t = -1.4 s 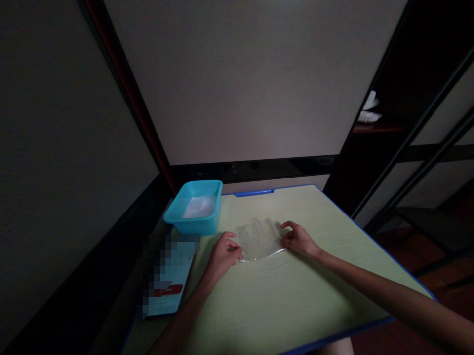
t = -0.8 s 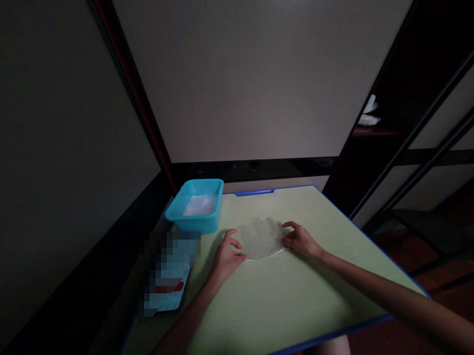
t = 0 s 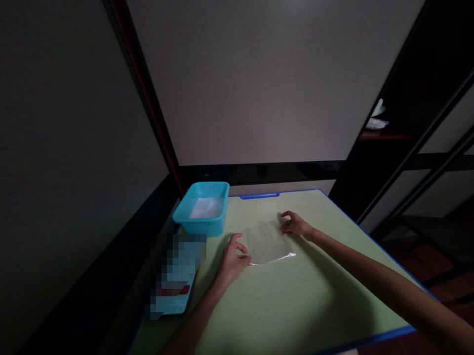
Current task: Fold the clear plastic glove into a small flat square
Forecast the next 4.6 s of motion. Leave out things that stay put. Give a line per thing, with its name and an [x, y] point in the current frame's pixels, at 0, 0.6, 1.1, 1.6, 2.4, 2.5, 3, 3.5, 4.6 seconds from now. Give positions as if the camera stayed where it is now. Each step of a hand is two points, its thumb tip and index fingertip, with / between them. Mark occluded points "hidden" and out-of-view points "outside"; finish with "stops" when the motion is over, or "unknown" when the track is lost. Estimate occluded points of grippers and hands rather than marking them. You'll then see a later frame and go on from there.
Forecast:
clear plastic glove: [267, 243] [266, 241] [267, 241] [267, 239] [266, 239] [267, 239] [267, 240] [274, 258] [272, 262]
left hand: [249, 260]/[243, 236] [250, 259]/[243, 237] [249, 255]/[242, 236] [244, 253]/[240, 237] [265, 265]/[259, 240] [262, 266]/[261, 241] [261, 265]/[264, 248] [254, 234]/[249, 237] [253, 261]/[258, 261]
right hand: [281, 230]/[281, 218] [278, 224]/[275, 212] [276, 221]/[277, 211] [286, 223]/[278, 215] [284, 257]/[279, 233] [290, 259]/[283, 239] [293, 250]/[285, 247] [294, 239]/[295, 231] [305, 278]/[300, 280]

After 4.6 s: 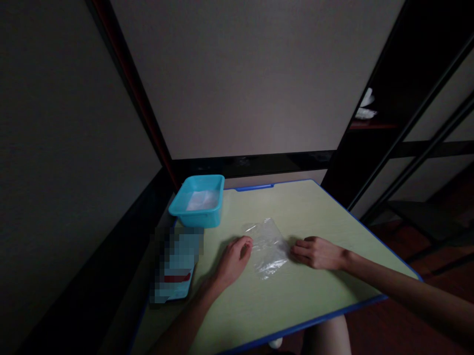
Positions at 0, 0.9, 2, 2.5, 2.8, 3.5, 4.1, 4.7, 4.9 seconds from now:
clear plastic glove: [267, 248] [267, 249] [267, 249] [264, 245] [262, 240] [261, 233] stops
left hand: [250, 247]/[255, 248] [244, 242]/[248, 244] [245, 243]/[248, 245] [242, 242]/[246, 243] [238, 241]/[242, 239] [238, 241]/[238, 229] [279, 242]/[272, 224] [260, 248]/[248, 229] [255, 251]/[245, 227]
right hand: [298, 259]/[294, 262] [295, 249]/[283, 251] [293, 254]/[285, 256] [288, 246]/[282, 248] [282, 237]/[282, 240] [282, 227]/[278, 218] [275, 241]/[268, 223] [275, 239]/[268, 223] [279, 224]/[271, 217]

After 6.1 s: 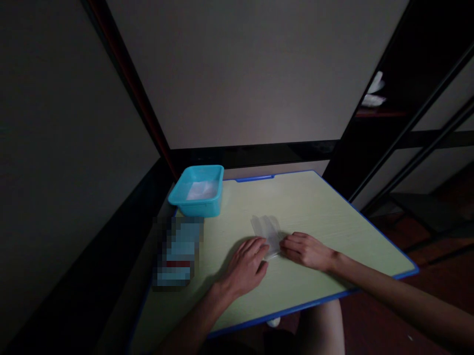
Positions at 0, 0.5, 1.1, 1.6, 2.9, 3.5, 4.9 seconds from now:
left hand: [265, 264]/[272, 250] [282, 285]/[278, 260] [270, 279]/[270, 256] [265, 283]/[268, 255] [265, 282]/[269, 256] [262, 257]/[267, 247] [258, 233]/[246, 208]
right hand: [284, 254]/[285, 254] [286, 255]/[282, 253] [302, 268]/[289, 256] [301, 268]/[289, 255] [298, 267]/[286, 254] [288, 254]/[289, 255] [280, 211]/[277, 210]

